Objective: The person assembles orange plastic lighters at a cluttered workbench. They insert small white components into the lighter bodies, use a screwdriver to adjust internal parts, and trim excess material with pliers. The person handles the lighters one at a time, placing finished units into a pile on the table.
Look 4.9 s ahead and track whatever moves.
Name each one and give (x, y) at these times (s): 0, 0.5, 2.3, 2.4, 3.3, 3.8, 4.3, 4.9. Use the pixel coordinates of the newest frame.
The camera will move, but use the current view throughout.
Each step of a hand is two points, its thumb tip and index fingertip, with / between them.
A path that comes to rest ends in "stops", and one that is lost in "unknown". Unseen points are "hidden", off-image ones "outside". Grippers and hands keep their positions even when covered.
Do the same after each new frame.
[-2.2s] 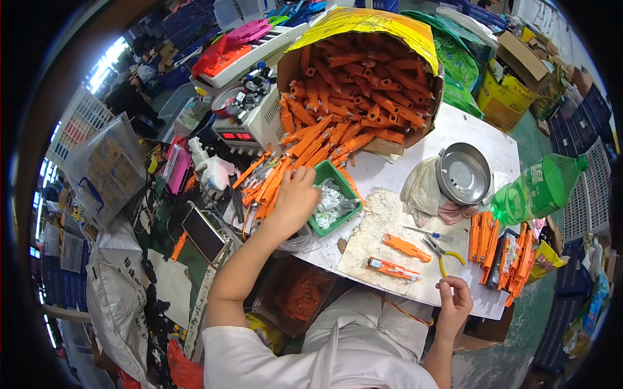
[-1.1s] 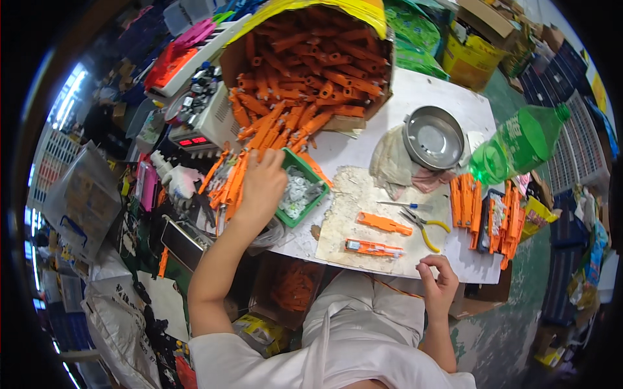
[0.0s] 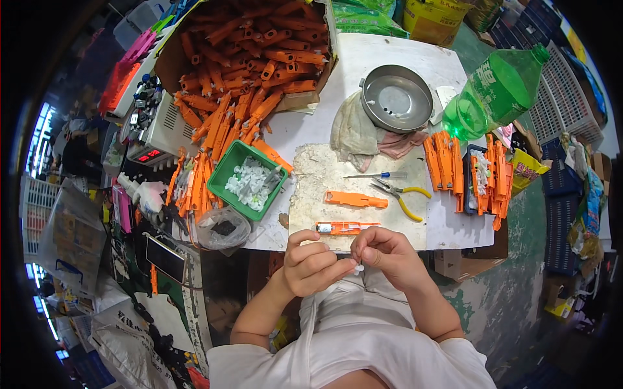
orange lighter cover shell: (355, 199) (355, 199) (355, 199) (355, 199) (352, 198) (343, 227) (351, 229) (349, 230)
left hand: (352, 267)/(353, 265) (352, 265)/(348, 257) (317, 242)/(336, 230) (317, 242)/(336, 230) (314, 238)/(312, 218) (321, 240)/(319, 220) (330, 239)/(331, 225) (329, 239)/(330, 225)
right hand: (362, 252)/(358, 252) (360, 263)/(356, 251) (347, 227)/(347, 223) (346, 227)/(347, 223) (361, 208)/(359, 192) (354, 238)/(350, 221) (373, 236)/(375, 223) (376, 236)/(383, 229)

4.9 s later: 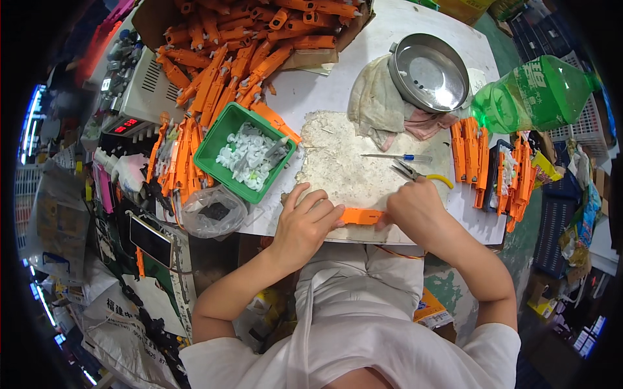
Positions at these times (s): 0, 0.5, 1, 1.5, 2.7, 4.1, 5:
orange lighter body with internal parts: (362, 220) (353, 217) (363, 214) (382, 229) (372, 209) (389, 257) (374, 204)
orange lighter cover shell: (362, 216) (353, 213) (364, 211) (383, 226) (372, 206) (389, 256) (374, 202)
thin orange and black test lead: (399, 254) (399, 254) (399, 254) (384, 242) hidden hidden hidden
left hand: (338, 224)/(341, 209) (336, 220)/(340, 207) (337, 221)/(342, 198) (354, 233)/(359, 224) (388, 234)/(368, 198) (377, 268)/(387, 242) (385, 222)/(376, 188)
right hand: (390, 223)/(398, 216) (368, 220)/(378, 207) (435, 234)/(433, 230) (429, 226)/(430, 226) (371, 248)/(388, 236) (412, 246)/(395, 244) (368, 248)/(393, 235)

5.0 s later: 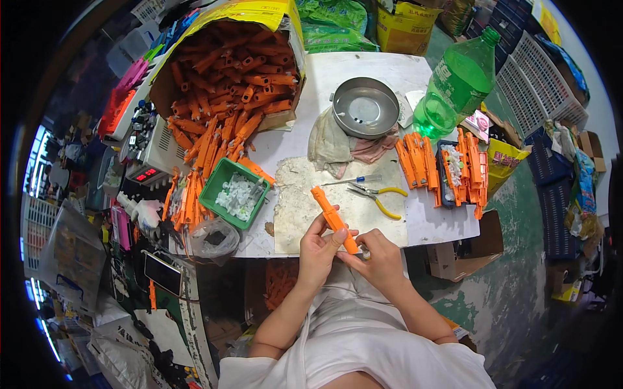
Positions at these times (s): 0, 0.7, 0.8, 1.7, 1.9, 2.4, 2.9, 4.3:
orange lighter body with internal parts: (335, 220) (376, 157) (378, 147) (379, 153) (378, 153) (379, 152) (377, 150) (314, 193)
orange lighter cover shell: (335, 218) (376, 156) (378, 146) (379, 152) (379, 152) (379, 151) (377, 149) (314, 192)
left hand: (344, 230)/(336, 208) (329, 219)/(320, 201) (329, 218)/(327, 204) (331, 220)/(336, 212) (332, 219)/(336, 211) (333, 220)/(337, 212) (334, 220)/(338, 211) (320, 182)/(317, 181)
right hand: (339, 258)/(359, 244) (371, 189)/(381, 191) (375, 172)/(384, 178) (375, 176)/(384, 186) (375, 176)/(384, 184) (376, 175)/(385, 183) (376, 172)/(385, 179) (355, 223)/(375, 204)

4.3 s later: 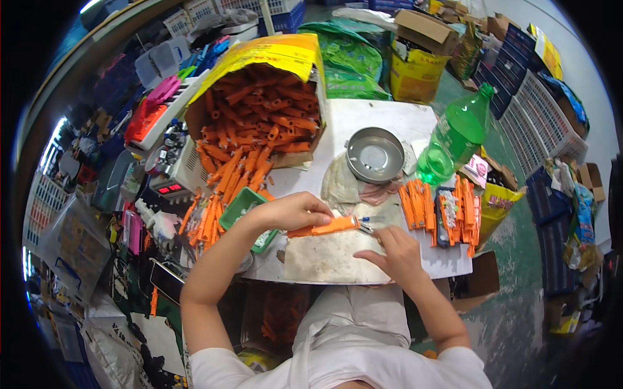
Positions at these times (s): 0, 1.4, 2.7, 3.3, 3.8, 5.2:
orange lighter body with internal parts: (324, 228) (399, 193) (388, 191) (366, 218) (352, 250) (332, 266)
orange lighter cover shell: (324, 227) (399, 192) (388, 190) (366, 218) (352, 249) (333, 265)
small blue-handled screwdriver: (363, 219) (363, 219) (363, 219) (363, 219) (363, 219) (366, 247)
thin orange and black test lead: hidden (400, 276) (395, 277) (381, 286) (367, 294) (367, 294)
left hand: (331, 218)/(328, 217) (289, 329)/(371, 359) (339, 255)/(344, 241) (374, 224)/(374, 213) (352, 259)/(356, 238) (336, 281)/(338, 255)
right hand: (359, 256)/(377, 240) (392, 212)/(402, 220) (386, 212)/(395, 219) (388, 255)/(393, 242) (400, 266)/(403, 259) (378, 258)/(375, 253)

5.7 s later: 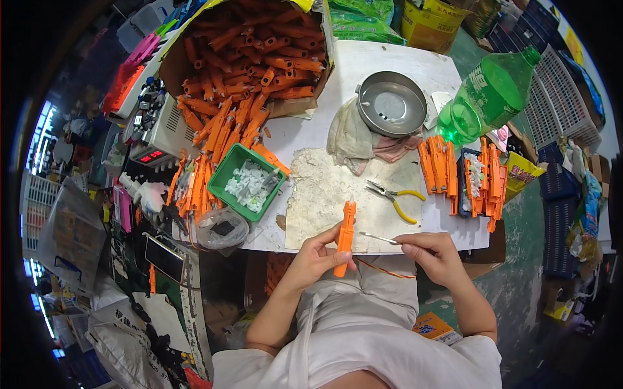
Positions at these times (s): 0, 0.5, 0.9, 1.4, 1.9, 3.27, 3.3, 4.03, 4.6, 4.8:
orange lighter body with internal parts: (346, 238) (345, 238) (342, 229) (343, 232) (364, 250) (324, 213) (324, 213) (328, 214) stops
orange lighter cover shell: (347, 236) (346, 236) (343, 229) (345, 231) (364, 248) (326, 211) (326, 211) (330, 213) stops
small blue-handled screwdriver: (388, 240) (380, 245) (377, 252) (375, 255) hidden (369, 221) (369, 221) (367, 223) (367, 230) (369, 234)
left hand: (351, 257)/(351, 224) (350, 256)/(351, 225) (346, 241)/(347, 211) (348, 243)/(347, 214) (358, 245)/(374, 230) (325, 223)/(325, 198) (325, 223)/(325, 199) (326, 226)/(329, 205) stops
right hand: (403, 247)/(395, 239) (395, 255)/(389, 244) (390, 260)/(383, 253) (389, 268)/(379, 254) (379, 209)/(373, 197) (387, 233)/(382, 220) (387, 234)/(383, 220) (374, 238)/(374, 222) (377, 245)/(375, 230) (377, 247)/(376, 233)

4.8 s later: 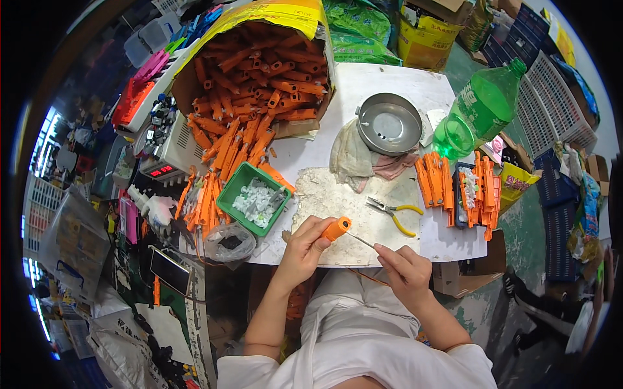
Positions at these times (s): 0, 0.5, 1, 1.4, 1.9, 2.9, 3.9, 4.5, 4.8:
orange lighter body with internal parts: (335, 230) (335, 230) (337, 240) (338, 246) (334, 239) (338, 236) (327, 224) (343, 244) (339, 245)
orange lighter cover shell: (337, 229) (337, 229) (338, 238) (340, 244) (336, 237) (341, 234) (329, 220) (350, 209) (356, 209)
small blue-handled screwdriver: (371, 246) (369, 245) (371, 244) (368, 251) (367, 254) (368, 265) (375, 192) stops
left hand: (333, 240)/(335, 219) (332, 242)/(334, 222) (341, 245)/(340, 225) (344, 251)/(342, 226) (340, 243)/(336, 221) (344, 239)/(340, 217) (332, 234)/(323, 213) (308, 246)/(300, 230) (319, 252)/(319, 242)
right hand: (379, 259)/(377, 244) (379, 257)/(376, 245) (380, 258)/(374, 244) (383, 259)/(371, 256) (378, 268)/(370, 253) (380, 273)/(374, 266) (345, 239)/(344, 217) (359, 225)/(358, 207) (353, 251)/(351, 233)

